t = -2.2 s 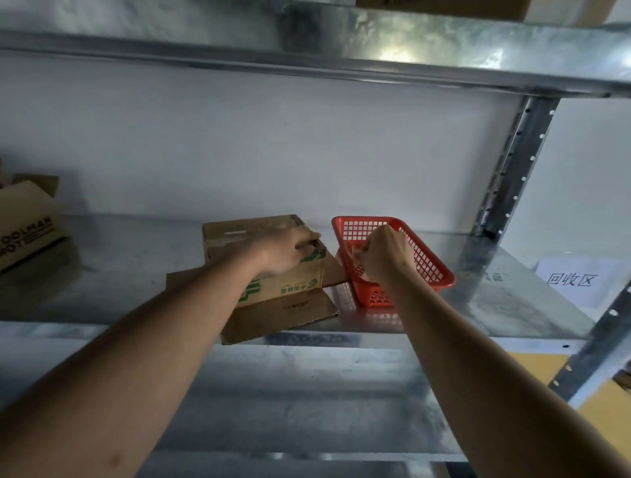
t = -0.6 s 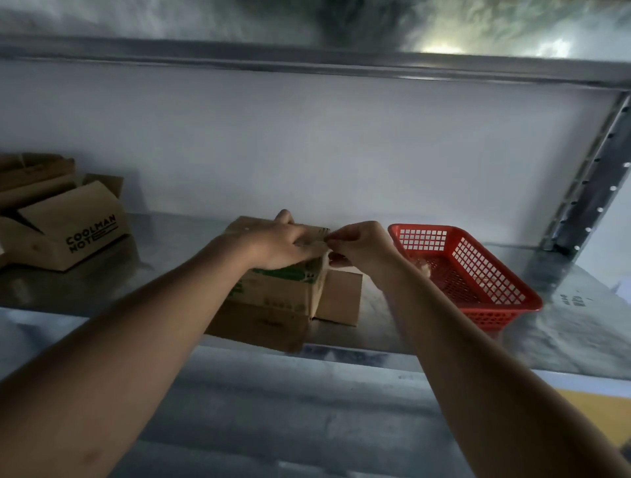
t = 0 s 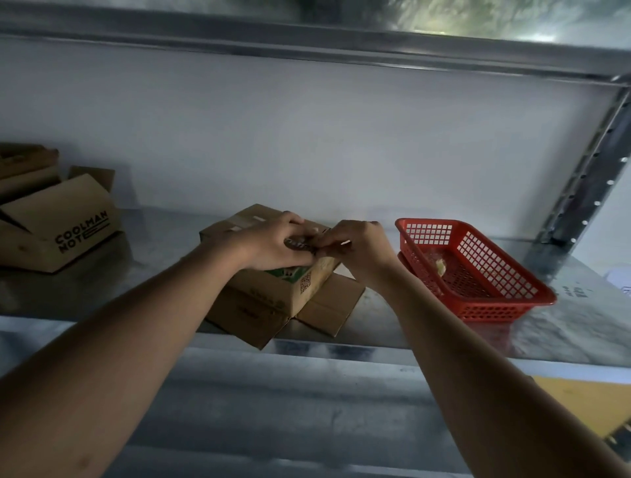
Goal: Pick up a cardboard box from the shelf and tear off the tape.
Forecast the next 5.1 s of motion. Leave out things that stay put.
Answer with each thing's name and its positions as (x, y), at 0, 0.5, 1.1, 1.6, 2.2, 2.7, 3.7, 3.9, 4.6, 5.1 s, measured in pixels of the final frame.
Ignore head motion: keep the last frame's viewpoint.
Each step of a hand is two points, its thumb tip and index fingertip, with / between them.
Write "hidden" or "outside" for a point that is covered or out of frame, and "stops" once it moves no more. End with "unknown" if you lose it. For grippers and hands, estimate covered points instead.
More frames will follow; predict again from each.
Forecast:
cardboard box with green print: (273, 273) (274, 271) (273, 270) (273, 272) (272, 267) (260, 273) (259, 285) (255, 286) (260, 283) (255, 284)
left hand: (319, 258)/(318, 226) (310, 259)/(319, 233) (307, 261)/(322, 236) (305, 259)/(308, 256) (292, 260)/(275, 216) (279, 257)/(255, 232) (278, 265)/(268, 235) (276, 268)/(265, 237) (283, 251)/(261, 224) (283, 270)/(268, 246)
right hand: (323, 253)/(317, 243) (320, 243)/(318, 241) (318, 247)/(310, 246) (316, 238)/(299, 245) (310, 233)/(302, 237) (286, 238)/(289, 232) (280, 243)/(265, 233) (275, 237)/(262, 237) (288, 216)/(287, 225) (269, 217)/(271, 210)

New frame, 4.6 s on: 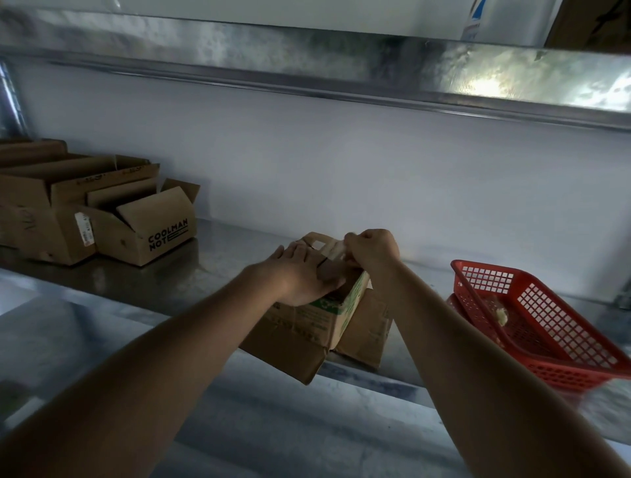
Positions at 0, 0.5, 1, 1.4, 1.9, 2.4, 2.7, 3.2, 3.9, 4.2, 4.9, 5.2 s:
cardboard box with green print: (315, 304) (311, 304) (299, 302) (295, 303) (293, 296) stops
small strip of clear tape: hidden hidden hidden hidden (318, 254) (319, 253) (324, 252) (319, 255) (341, 253) (341, 257) (354, 263) (349, 262)
left hand: (342, 277)/(321, 248) (341, 294)/(326, 270) (309, 294)/(315, 277) (307, 293)/(314, 267) (320, 282)/(317, 252) (321, 288)/(314, 261) (317, 289)/(313, 249) (319, 290)/(315, 254) (318, 290)/(314, 251) (318, 291)/(315, 251) (345, 283)/(325, 250) (341, 283)/(326, 249)
right hand: (349, 244)/(347, 252) (333, 243)/(336, 237) (332, 250)/(320, 253) (329, 253)/(317, 252) (327, 250)/(318, 251) (331, 260)/(318, 257) (340, 243)/(334, 246) (327, 254)/(323, 260) (356, 249)/(347, 246) (349, 249)/(334, 242) (362, 260)/(358, 267) (347, 262)/(353, 260)

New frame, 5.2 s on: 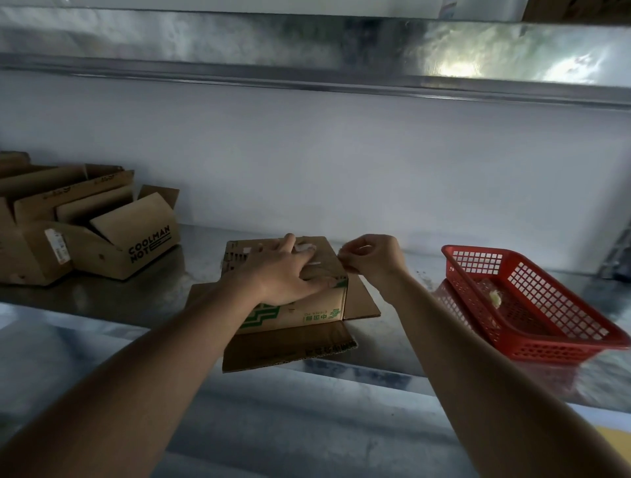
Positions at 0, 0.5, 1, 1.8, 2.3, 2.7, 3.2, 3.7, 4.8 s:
cardboard box with green print: (284, 297) (274, 291) (272, 288) (355, 305) (384, 314) (398, 319) (386, 313) (373, 299) (359, 287)
small strip of clear tape: (340, 257) (331, 257) (333, 268) (441, 254) (507, 291) hidden hidden hidden hidden
left hand: (334, 280)/(316, 246) (341, 281)/(311, 268) (329, 280)/(306, 261) (433, 299)/(394, 273) (470, 312)/(425, 271) (486, 322)/(435, 275) (406, 323)/(365, 255) (355, 283)/(330, 273) (319, 309)/(319, 254)
right hand: (338, 257)/(345, 255) (332, 261)/(332, 259) (331, 267)/(340, 263) (450, 261)/(442, 249) (523, 292)/(522, 290) (500, 267)/(491, 275) (419, 274)/(425, 263) (388, 279)/(394, 246) (363, 245)/(419, 218)

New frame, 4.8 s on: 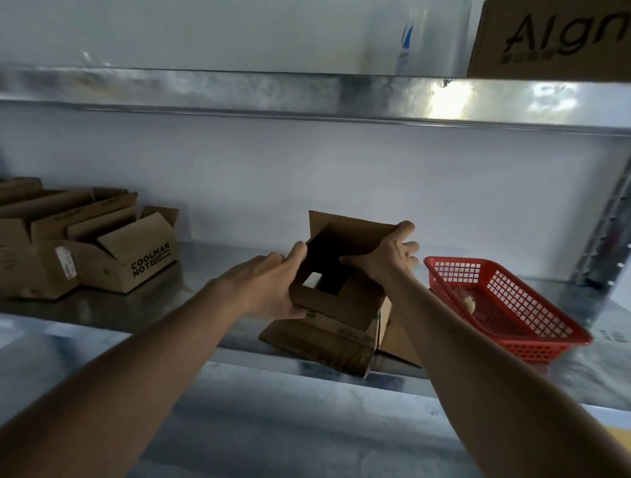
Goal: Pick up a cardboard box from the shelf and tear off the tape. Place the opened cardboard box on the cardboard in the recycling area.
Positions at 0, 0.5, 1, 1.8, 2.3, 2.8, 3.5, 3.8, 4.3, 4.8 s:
cardboard box with green print: (340, 294) (318, 280) (301, 267) (310, 282) (314, 312) (309, 316) (311, 317) (310, 306) (314, 344) outside
left hand: (303, 314)/(303, 264) (283, 260)/(257, 236) (249, 235)/(213, 208) (257, 262)/(256, 239) (273, 298)/(266, 287) (285, 316)/(286, 288) (268, 315)/(255, 288) (268, 319)/(246, 275) (266, 348)/(253, 280) outside/(338, 371)
right hand: (344, 256)/(394, 231) (383, 222)/(399, 231) (352, 258)/(391, 220) (357, 268)/(373, 255) (355, 302)/(364, 298) (331, 305)/(335, 288) (353, 316)/(369, 308) (359, 316)/(381, 286) (392, 367)/(429, 331) outside

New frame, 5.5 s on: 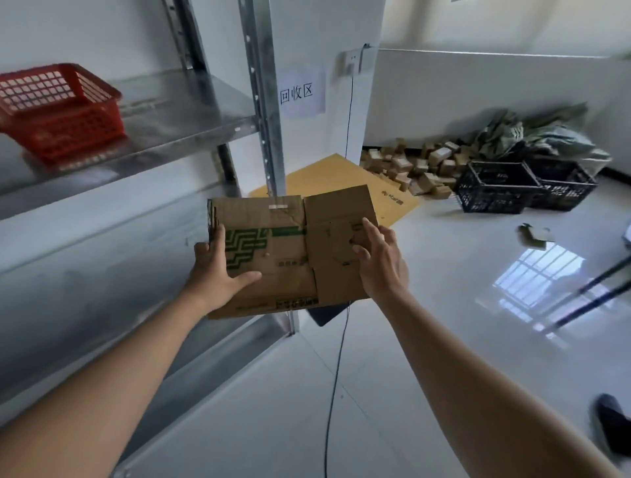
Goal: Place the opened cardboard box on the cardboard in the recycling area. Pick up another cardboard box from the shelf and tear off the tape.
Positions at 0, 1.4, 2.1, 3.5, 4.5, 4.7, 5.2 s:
cardboard box with green print: (293, 251) (339, 171) (313, 182) (303, 188) stops
left hand: (260, 273)/(218, 225) (330, 179)/(308, 168) (307, 193)/(289, 189) (326, 133)/(312, 123) (372, 70)/(341, 52) (334, 88)/(285, 62) (13, 204)/outside
right hand: (359, 243)/(368, 216) (362, 176)/(360, 157) (332, 180)/(329, 168) (334, 121)/(326, 117) (387, 49)/(359, 39) (352, 62)/(321, 56) (50, 148)/outside

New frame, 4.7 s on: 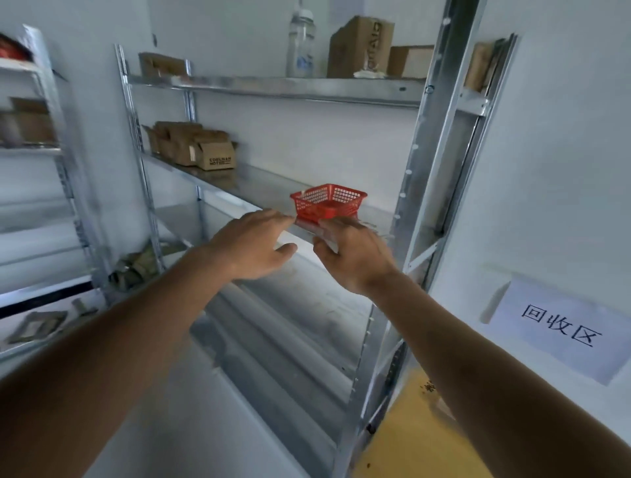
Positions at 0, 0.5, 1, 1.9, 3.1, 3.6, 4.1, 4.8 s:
small COOLMAN NOTE cardboard box: (213, 152) (213, 152) (213, 152) (200, 148) (218, 154) (224, 156) (239, 164) (259, 175)
left hand: (297, 242)/(293, 214) (197, 196)/(200, 176) (188, 174)/(189, 163) (188, 162)/(193, 159) (197, 168)/(207, 164) (204, 166)/(216, 160) (219, 173)/(231, 166) (243, 185)/(253, 181)
right hand: (316, 238)/(313, 224) (210, 189)/(218, 183) (198, 163)/(203, 160) (193, 151)/(202, 146) (201, 155)/(217, 147) (205, 156)/(219, 147) (217, 161)/(235, 153) (238, 177)/(260, 165)

